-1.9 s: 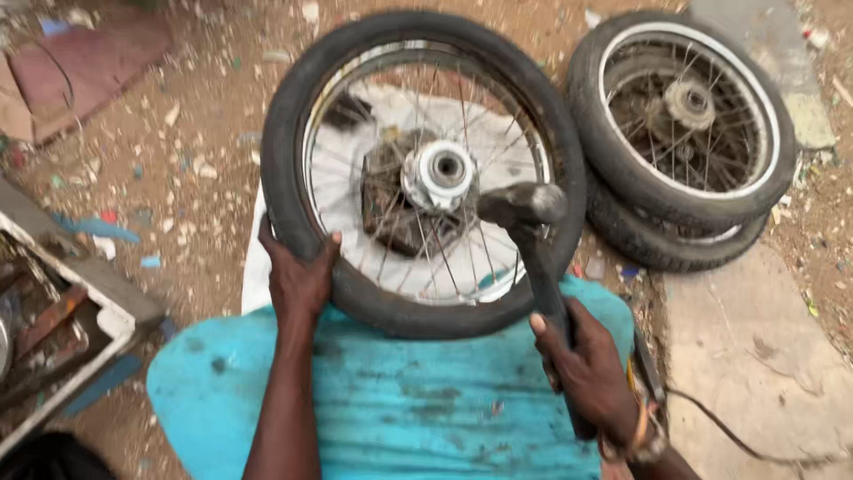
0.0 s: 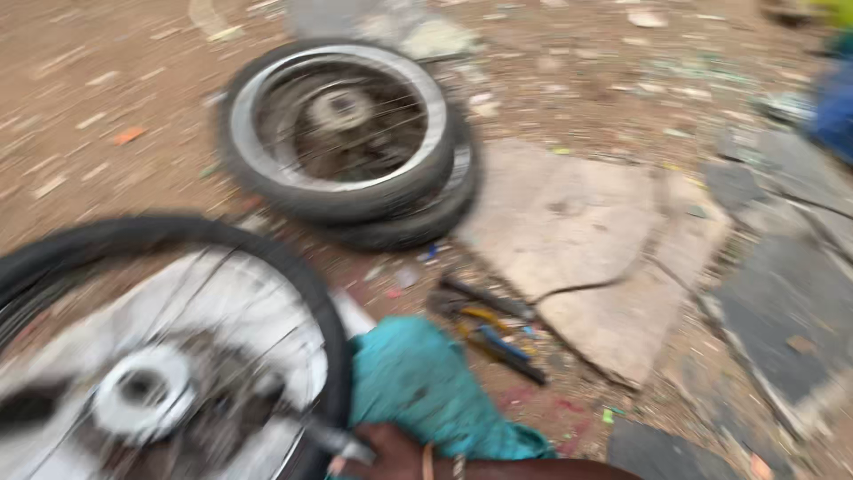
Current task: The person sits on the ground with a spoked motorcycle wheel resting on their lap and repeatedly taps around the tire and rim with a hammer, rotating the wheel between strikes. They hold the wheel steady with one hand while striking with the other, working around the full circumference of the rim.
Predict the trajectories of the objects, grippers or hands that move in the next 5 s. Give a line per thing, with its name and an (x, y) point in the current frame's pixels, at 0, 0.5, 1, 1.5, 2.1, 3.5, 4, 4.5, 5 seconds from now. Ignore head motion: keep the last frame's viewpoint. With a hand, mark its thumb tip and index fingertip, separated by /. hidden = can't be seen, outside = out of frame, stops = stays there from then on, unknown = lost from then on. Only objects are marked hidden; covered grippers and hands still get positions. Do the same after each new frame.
spoked motorcycle wheel with black tire: hidden (171, 369) (156, 377) (157, 383) (149, 394) (162, 386) (147, 397) stops
metal hammer: (320, 429) (399, 267) (352, 394) (328, 396) (368, 388) (330, 400) stops
right hand: (334, 453)/(341, 452) (380, 349)/(384, 343) (365, 422)/(383, 417) (326, 413)/(345, 406) (364, 407)/(371, 405) (339, 419)/(356, 417) (332, 418)/(347, 418) (337, 412)/(356, 421) (336, 403)/(361, 419)

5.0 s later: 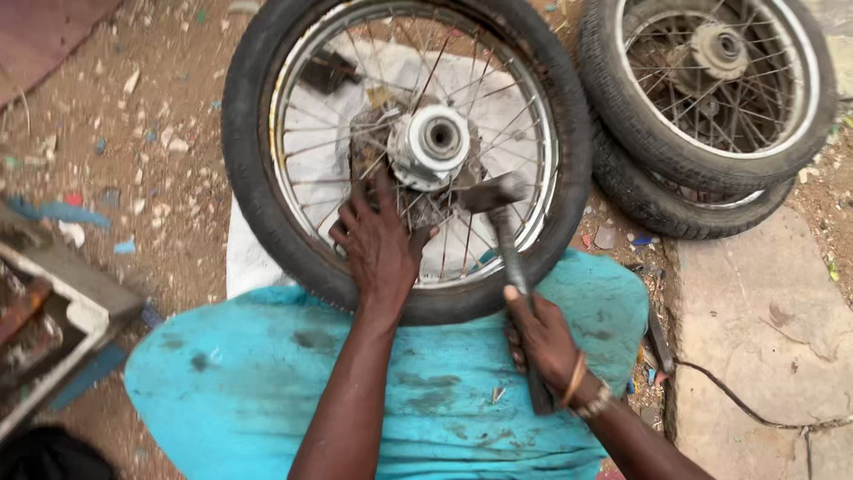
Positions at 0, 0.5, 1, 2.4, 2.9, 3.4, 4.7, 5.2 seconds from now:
spoked motorcycle wheel with black tire: (407, 147) (406, 147) (406, 150) (408, 143) (427, 140) (406, 144) (397, 151) (421, 150)
metal hammer: (514, 273) (515, 277) (505, 285) (577, 269) (485, 274) (496, 283) (591, 246) (591, 246)
left hand: (434, 229)/(378, 167) (437, 231)/(381, 169) (433, 234)/(385, 172) (414, 240)/(401, 196) (444, 207)/(450, 171) (372, 188)/(361, 157) (283, 190)/(210, 144) (287, 182)/(216, 139)
right hand: (524, 284)/(522, 312) (520, 292)/(518, 312) (513, 302)/(516, 317) (575, 306)/(563, 330) (496, 313)/(489, 330) (500, 315)/(497, 334) (554, 168)/(555, 134) (587, 129)/(604, 107)

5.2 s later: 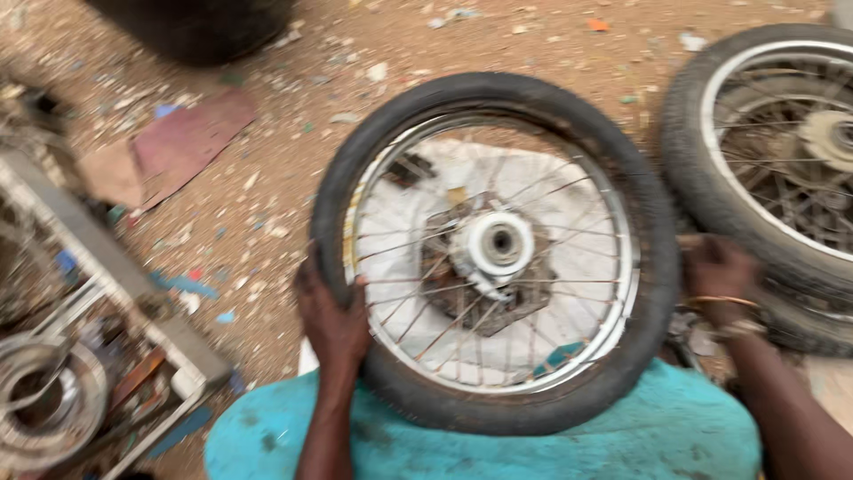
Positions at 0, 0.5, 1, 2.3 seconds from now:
spoked motorcycle wheel with black tire: (493, 253) (491, 257) (491, 255) (533, 286)
left hand: (364, 280)/(308, 243) (366, 277)/(314, 240) (364, 261)/(304, 250) (327, 246)/(348, 229)
right hand: (680, 234)/(701, 209) (390, 81)/outside (700, 201)/(681, 239) (745, 243)/(710, 235)

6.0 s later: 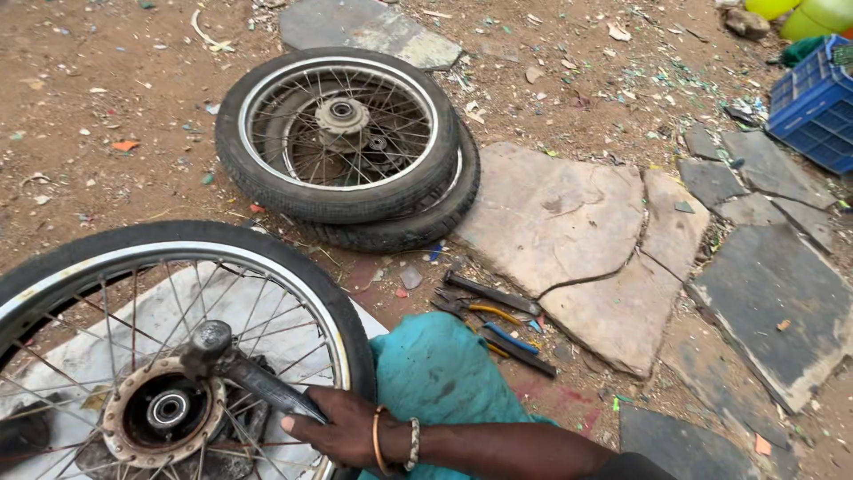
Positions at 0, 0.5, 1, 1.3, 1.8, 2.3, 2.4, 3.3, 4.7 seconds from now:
spoked motorcycle wheel with black tire: hidden hidden (139, 416) (173, 402) (159, 423) stops
metal hammer: (273, 389) (267, 391) (290, 398) (288, 376) (431, 226) (409, 225) (444, 245) (329, 340) (303, 385)
right hand: (287, 425)/(309, 430) (276, 428)/(300, 430) (287, 417)/(307, 398) (295, 396)/(313, 406) (416, 214)/(409, 220) (415, 290)/(416, 290) (425, 227)/(421, 226) (300, 381)/(307, 360) (311, 412)/(327, 399)

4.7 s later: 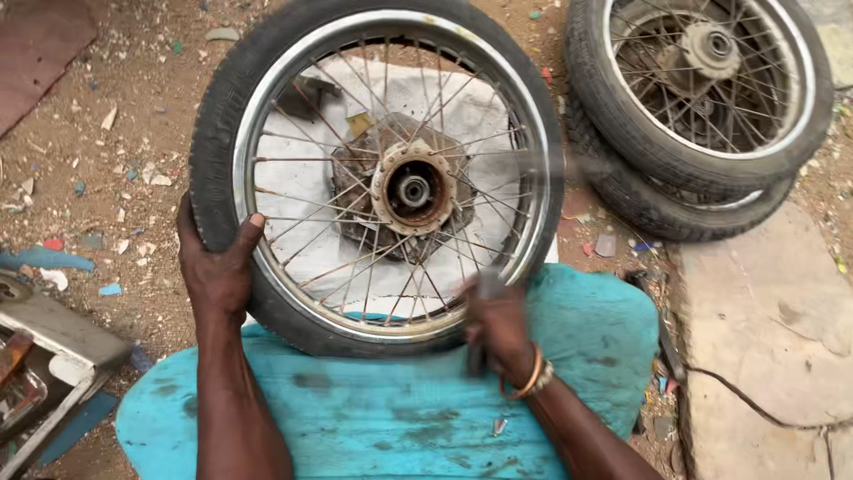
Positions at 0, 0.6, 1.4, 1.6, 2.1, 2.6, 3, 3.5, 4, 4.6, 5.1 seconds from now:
metal hammer: (500, 253) (773, 293) (481, 260) (618, 233) (480, 252) (485, 242) (772, 224) (834, 249) (574, 242) (513, 206) (472, 215)
right hand: (489, 277)/(505, 279) (585, 255)/(607, 249) (461, 288)/(478, 291) (572, 296)/(590, 292) (468, 279)/(476, 285) (457, 274)/(475, 275) (668, 258)/(621, 246) outside/(785, 235) (582, 278)/(554, 283) (521, 250)/(514, 267) (479, 228)/(475, 251)

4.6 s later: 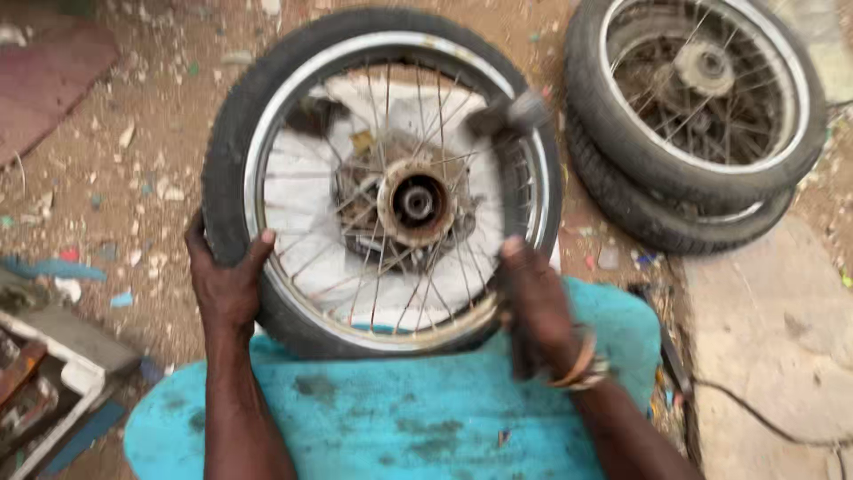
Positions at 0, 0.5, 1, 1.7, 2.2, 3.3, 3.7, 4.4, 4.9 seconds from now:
metal hammer: (513, 220) (473, 229) (584, 170) (477, 213) (498, 214) (682, 163) (616, 140) (686, 131) (557, 159)
left hand: (272, 238)/(203, 210) (275, 238)/(205, 209) (279, 236)/(209, 208) (281, 237)/(208, 206) (279, 235)/(207, 207) (281, 239)/(211, 211) (282, 234)/(210, 205) (286, 232)/(213, 204) (286, 228)/(215, 203)
right hand: (521, 263)/(515, 279) (480, 241)/(476, 265) (545, 210)/(514, 231) (495, 222)/(486, 236) (507, 219)/(490, 244) (596, 194)/(564, 200) (600, 212)/(567, 228) (634, 193)/(579, 209) (557, 214)/(540, 238)

